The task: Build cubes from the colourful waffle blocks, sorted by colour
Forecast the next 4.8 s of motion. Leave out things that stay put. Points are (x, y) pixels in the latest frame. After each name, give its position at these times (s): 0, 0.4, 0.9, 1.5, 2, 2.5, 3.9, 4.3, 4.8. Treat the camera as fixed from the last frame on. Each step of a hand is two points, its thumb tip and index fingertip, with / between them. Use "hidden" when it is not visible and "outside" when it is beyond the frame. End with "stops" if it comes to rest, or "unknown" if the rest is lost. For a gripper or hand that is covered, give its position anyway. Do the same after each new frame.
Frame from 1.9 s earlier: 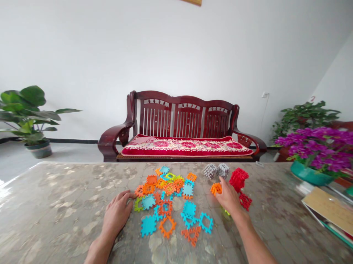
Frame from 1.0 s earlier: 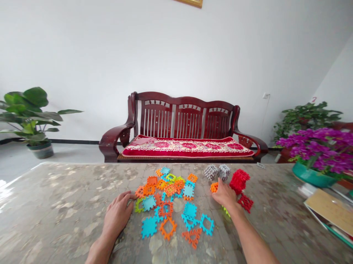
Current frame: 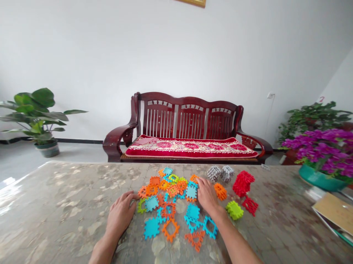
orange square waffle block: (194, 178) (193, 179) (192, 184) (195, 194) (195, 198) (197, 198) (218, 187) stops
right hand: (201, 189)/(195, 179) (194, 185)/(191, 183) (197, 188)/(189, 179) (200, 197)/(195, 194) (195, 201)/(196, 188) (199, 202)/(196, 197) (220, 192)/(222, 182) (220, 191)/(223, 182) (211, 191)/(211, 183)

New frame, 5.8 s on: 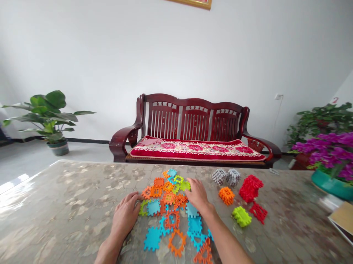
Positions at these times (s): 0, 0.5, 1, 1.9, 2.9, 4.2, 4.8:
lime solid square block: (186, 186) (181, 186) (204, 196) (214, 200) (240, 211) (243, 213) (243, 213)
lime open square block: (179, 180) (182, 179) (199, 188) (200, 190) (200, 190) (201, 192) (202, 193)
right hand: (188, 189)/(186, 179) (185, 190)/(184, 183) (206, 190)/(202, 196) (216, 206)/(217, 193) (235, 209)/(234, 197) (201, 195)/(204, 185) (206, 198)/(204, 188)

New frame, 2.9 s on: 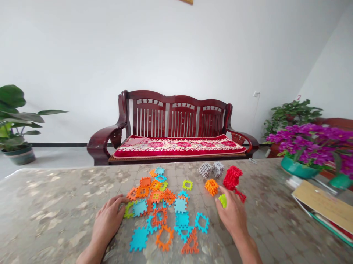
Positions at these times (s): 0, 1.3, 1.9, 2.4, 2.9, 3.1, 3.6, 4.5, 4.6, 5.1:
lime open square block: (188, 185) (188, 187) (189, 188) (191, 194) (224, 198) (227, 198) (225, 201) stops
lime solid square block: (164, 186) (164, 186) (164, 186) (164, 186) (164, 186) (164, 186) (164, 186) (166, 186) (166, 186) (178, 187)
left hand: (122, 204)/(128, 202) (122, 205)/(128, 202) (122, 205)/(128, 202) (122, 205)/(128, 202) (123, 204)/(128, 201) (123, 204)/(128, 201) (122, 204)/(128, 201) (130, 205)/(132, 201) (129, 206)/(131, 202) (127, 205)/(131, 202)
right hand: (218, 198)/(218, 187) (188, 190)/(191, 180) (193, 192)/(191, 183) (197, 199)/(194, 188) (228, 204)/(230, 191) (232, 206)/(235, 193) (232, 206)/(231, 194) (160, 199)/(157, 192) (162, 202)/(160, 195) (186, 186)/(184, 191)

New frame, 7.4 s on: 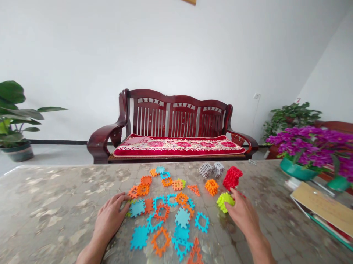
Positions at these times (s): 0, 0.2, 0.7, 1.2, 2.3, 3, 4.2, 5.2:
lime open square block: (181, 183) (181, 183) (183, 183) (181, 184) (187, 186) (228, 197) (226, 200) (226, 200)
lime open square block: (130, 209) (130, 209) (130, 209) (130, 209) (130, 209) (130, 209) (126, 214) (118, 219)
left hand: (128, 202)/(130, 200) (128, 202)/(130, 200) (128, 202)/(131, 200) (128, 203)/(131, 200) (127, 202)/(131, 200) (128, 202)/(130, 200) (119, 209)/(122, 207) (119, 213)/(116, 211)
right hand: (229, 202)/(230, 190) (224, 197)/(223, 187) (186, 188)/(182, 179) (188, 186)/(179, 179) (189, 193)/(184, 180) (228, 199)/(231, 191) (197, 205)/(194, 200) (197, 206)/(193, 202)

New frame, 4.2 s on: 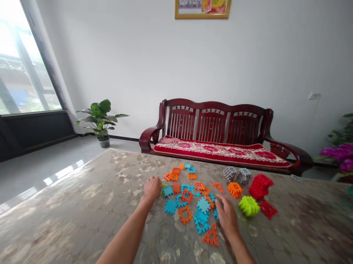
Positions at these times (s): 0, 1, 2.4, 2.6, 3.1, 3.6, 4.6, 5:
blue open square block: (217, 214) hidden (219, 211) (218, 210) (219, 185) stops
orange triangular waffle block: (211, 236) (211, 236) (206, 197) stops
left hand: (158, 185)/(160, 184) (158, 188)/(156, 186) (200, 198)/(196, 184) (185, 208)/(179, 189) (184, 205)/(178, 190) (183, 202)/(178, 190) (166, 189)/(164, 181) (165, 191)/(165, 182)
right hand: (217, 199)/(216, 196) (218, 201)/(214, 196) (221, 196)/(217, 193) (225, 199)/(219, 198) (215, 201)/(210, 200) (218, 200)/(213, 203) (216, 201)/(211, 203) (215, 203)/(212, 203)

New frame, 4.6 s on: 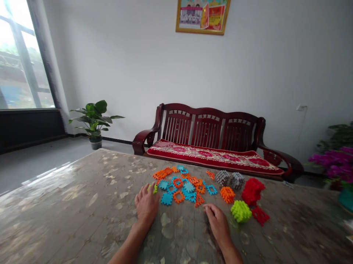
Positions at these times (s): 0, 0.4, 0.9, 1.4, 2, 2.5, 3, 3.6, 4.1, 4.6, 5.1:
blue open square block: (211, 189) (211, 189) (211, 189) (210, 197) (209, 201) (209, 208) (211, 204) (214, 204) stops
right hand: (207, 206)/(203, 208) (207, 208)/(204, 208) (210, 202)/(205, 194) (211, 202)/(208, 198) (210, 204)/(210, 198) (210, 213)/(210, 204) (214, 210)/(210, 208) (260, 219)/(264, 208) (259, 217)/(261, 214) (247, 224)/(259, 207) (237, 215)/(254, 203)

